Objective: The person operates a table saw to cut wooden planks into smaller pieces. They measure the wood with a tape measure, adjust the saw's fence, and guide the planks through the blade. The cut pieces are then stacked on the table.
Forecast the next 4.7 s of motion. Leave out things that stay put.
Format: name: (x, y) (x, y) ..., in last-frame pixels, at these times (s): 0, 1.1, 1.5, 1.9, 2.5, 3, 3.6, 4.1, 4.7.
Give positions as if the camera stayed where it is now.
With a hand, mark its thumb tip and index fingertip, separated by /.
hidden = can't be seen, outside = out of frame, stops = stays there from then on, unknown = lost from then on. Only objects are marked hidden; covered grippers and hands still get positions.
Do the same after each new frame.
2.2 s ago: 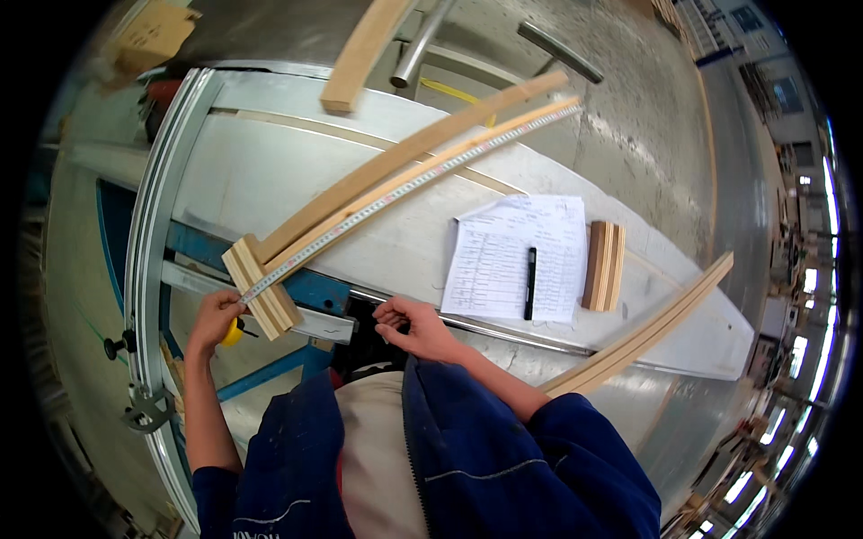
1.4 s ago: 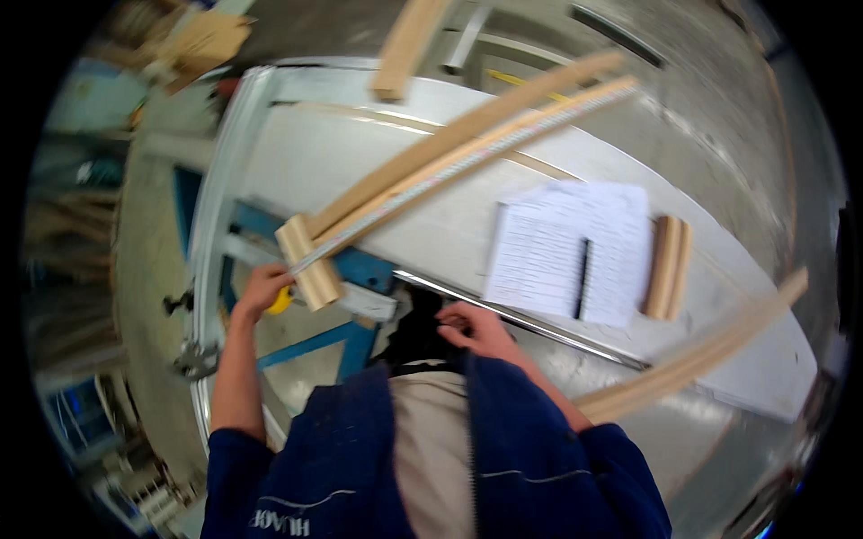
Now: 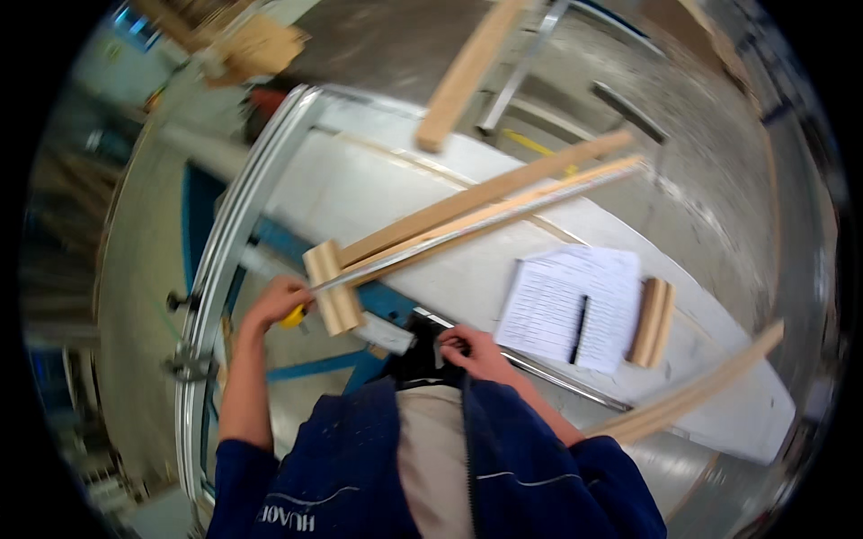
yellow tape measure: (291, 315) (535, 324) (523, 312) (532, 313) stops
stack of short plywood blocks: (332, 287) (332, 287) (332, 287) (323, 301) (459, 296) stops
pair of wooden planks: (485, 206) (485, 206) (485, 206) (489, 208) (488, 210) (511, 189) (631, 278) (666, 369) (688, 386)
pair of wooden planks: (690, 395) (690, 395) (690, 395) (690, 395) (690, 395) (690, 395) (690, 395) (690, 395) (694, 421)
left hand: (313, 298)/(313, 305) (550, 303)/(548, 281) (383, 290)/(339, 261) (348, 329)/(307, 308) (448, 318)/(436, 262) (407, 272)/(394, 237) (459, 331)/(475, 287) (536, 405)/(566, 356) (593, 427)/(615, 387)
right hand: (443, 350)/(442, 340) (533, 338)/(554, 318) (514, 313)/(523, 290) (473, 237)/(465, 220) (463, 236)/(453, 230) (485, 224)/(487, 202) (605, 267)/(600, 263) (666, 377)/(672, 378) (622, 421)/(647, 432)

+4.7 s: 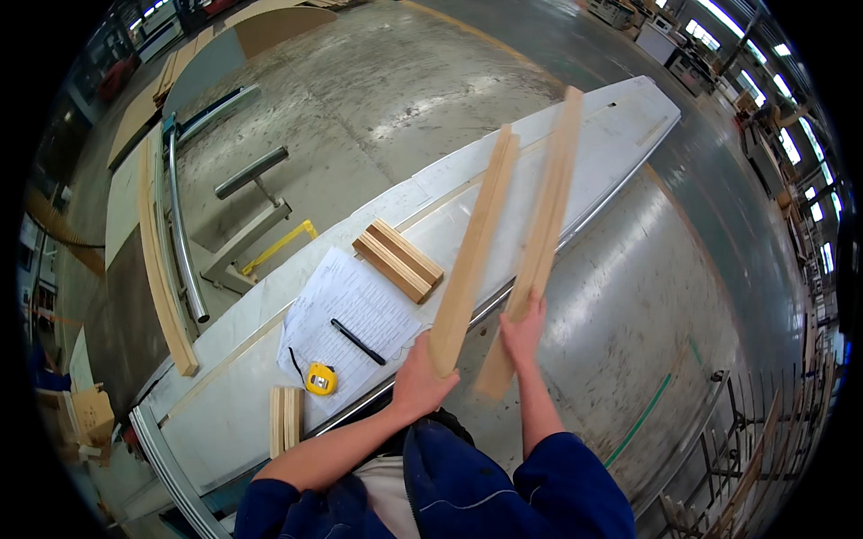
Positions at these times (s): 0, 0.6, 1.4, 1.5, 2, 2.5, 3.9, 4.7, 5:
stack of short plywood blocks: (286, 422) (286, 422) (286, 422) (286, 422) (286, 422) (293, 430) (280, 447) (291, 444) (266, 500)
pair of wooden planks: (476, 247) (497, 232) (488, 245) (488, 245) (488, 245) hidden hidden hidden hidden
pair of wooden planks: (543, 236) (582, 221) (573, 209) (573, 209) (573, 209) hidden hidden hidden hidden
long wooden plank: (152, 263) (152, 263) (152, 263) (152, 263) (161, 294) (179, 428) (187, 439) (181, 464) (185, 468)
left hand: (457, 371)/(431, 331) (476, 332)/(456, 303) (243, 356)/(233, 355) (221, 363)/(203, 372) (201, 369)/(192, 376) (285, 536)/outside outside outside outside
right hand: (505, 315)/(536, 289) (555, 275)/(580, 252) (338, 313)/(330, 293) (332, 353)/(322, 335) (348, 408)/(331, 390) (310, 431)/(280, 440) (216, 488)/(197, 503) (314, 437)/(275, 430) (286, 494)/(252, 485)

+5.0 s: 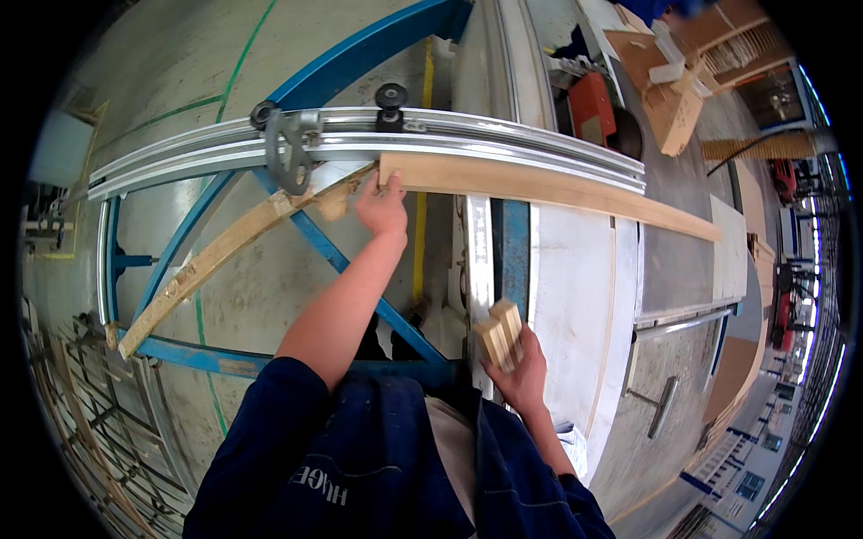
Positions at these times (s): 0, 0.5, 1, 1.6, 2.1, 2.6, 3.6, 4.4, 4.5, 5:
stack of short plywood blocks: (500, 336) (347, 221) (339, 209) (342, 208) (342, 211) (332, 209) (342, 215) (327, 200) stops
long wooden plank: (566, 190) (562, 189) (562, 189) (537, 186) (528, 184) (538, 187) (529, 189) (596, 194) stops
sliding saw table with aluminium fence: (573, 317) (573, 317) (573, 317) (573, 317) (573, 317) (573, 317) (573, 317) (586, 290) (588, 288) (591, 284)
left hand: (395, 173)/(384, 168) (356, 272)/(345, 259) (340, 228)/(346, 230) (338, 215)/(345, 222) (341, 212)/(348, 221) (331, 202)/(339, 207) (337, 201)/(338, 208) (520, 201)/(531, 148) (531, 201)/(530, 143) (526, 198)/(526, 142)
right hand: (488, 361)/(520, 322) (329, 230)/(374, 215) (429, 184)/(425, 190) (451, 167)/(443, 166) (454, 170)/(444, 169) (432, 194)/(423, 201) (550, 166)/(559, 157) (532, 158)/(541, 154) (529, 157)/(536, 152) (526, 156)/(530, 150)

